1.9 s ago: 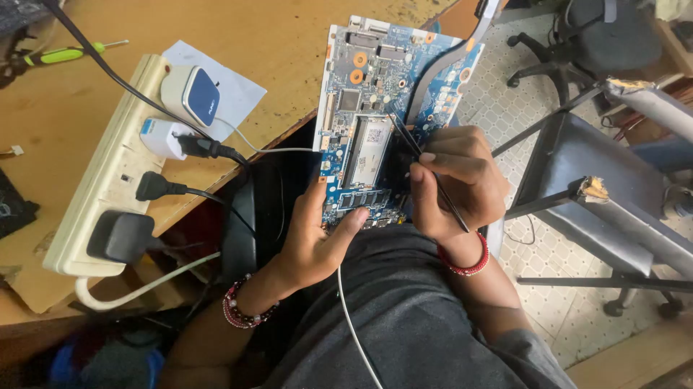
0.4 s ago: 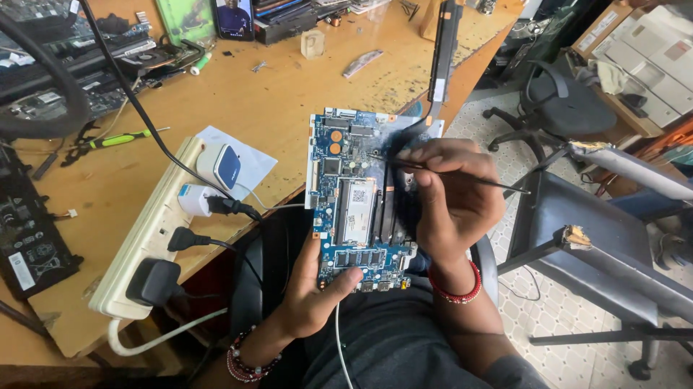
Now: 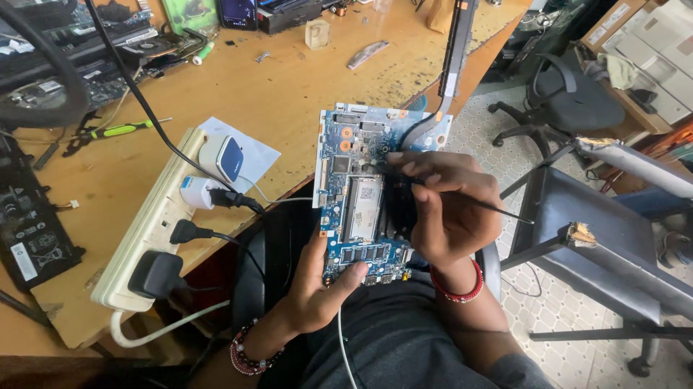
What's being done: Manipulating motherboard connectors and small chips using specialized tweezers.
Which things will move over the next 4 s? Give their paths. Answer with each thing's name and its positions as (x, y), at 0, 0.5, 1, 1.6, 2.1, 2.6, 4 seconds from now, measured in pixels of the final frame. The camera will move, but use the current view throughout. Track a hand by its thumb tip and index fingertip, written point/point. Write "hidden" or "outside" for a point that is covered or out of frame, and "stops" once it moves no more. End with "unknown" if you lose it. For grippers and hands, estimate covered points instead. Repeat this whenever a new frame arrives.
blue laptop motherboard with heat pipe: (378, 192) (375, 195) (366, 193) (366, 194) (359, 192) (359, 191) (369, 187)
long black tweezers: (453, 194) (446, 202) (464, 200) (470, 190) (507, 155) (482, 152) (459, 181)
left hand: (362, 266)/(358, 215) (369, 269)/(362, 223) (360, 257)/(346, 205) (359, 257)/(346, 206) (356, 258)/(342, 207) (356, 260)/(340, 208) (335, 294)/(344, 217)
right hand: (422, 183)/(436, 178) (415, 188)/(430, 183) (433, 186)/(443, 173) (445, 176)/(444, 167) (501, 137)/(498, 130) (468, 134)/(465, 130) (416, 179)/(405, 160)

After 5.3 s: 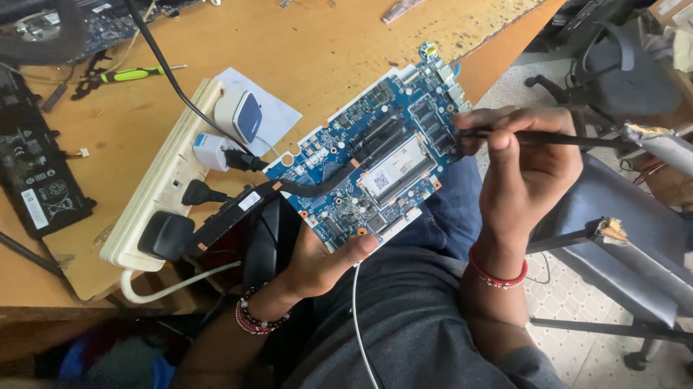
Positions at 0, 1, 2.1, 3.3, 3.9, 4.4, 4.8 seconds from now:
blue laptop motherboard with heat pipe: (364, 158) (353, 144) (361, 152) (365, 154) (368, 155) (375, 158) (376, 158)
long black tweezers: (536, 137) (449, 194) (448, 193) (452, 191) stops
left hand: (370, 241)/(359, 178) (375, 264)/(355, 188) (384, 268)/(373, 206) (387, 265)/(377, 205) (389, 264)/(382, 207) stops
right hand: (500, 131)/(512, 125) (411, 200)/(421, 190) (411, 199)/(420, 190) (410, 202)/(424, 192) (411, 202)/(425, 195) stops

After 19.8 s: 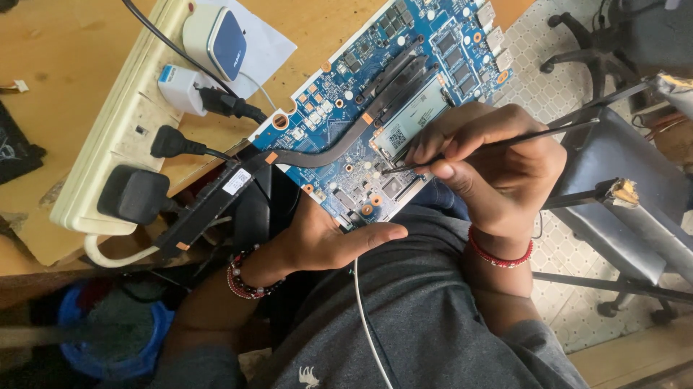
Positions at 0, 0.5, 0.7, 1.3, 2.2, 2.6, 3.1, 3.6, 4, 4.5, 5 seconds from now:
blue laptop motherboard with heat pipe: (386, 105) (384, 103) (382, 103) (375, 99) (340, 87) (340, 87) (333, 84) (336, 84) (337, 85) (341, 90) (346, 93)
long black tweezers: (492, 146) (488, 146) (489, 146) (515, 136) (514, 116) (520, 113) (526, 113) (528, 108) (530, 106) (526, 89) (523, 108)
left hand: (394, 238)/(389, 161) (393, 237)/(386, 161) (393, 236)/(387, 160) (391, 232)/(375, 159) (380, 214)/(350, 148) (381, 212)/(360, 148) (376, 212)/(351, 150) (376, 212)/(340, 139) (376, 212)/(339, 140) (379, 215)/(355, 152) (381, 218)/(352, 152)
right hand: (438, 159)/(459, 147) (434, 158)/(453, 150) (435, 164)/(457, 148) (472, 143)/(498, 126) (486, 120)/(507, 104) (490, 116)/(511, 102) (502, 114)/(519, 100) (505, 99)/(528, 96) (502, 96)/(527, 94) (516, 73)/(525, 76) (494, 109)/(513, 100)

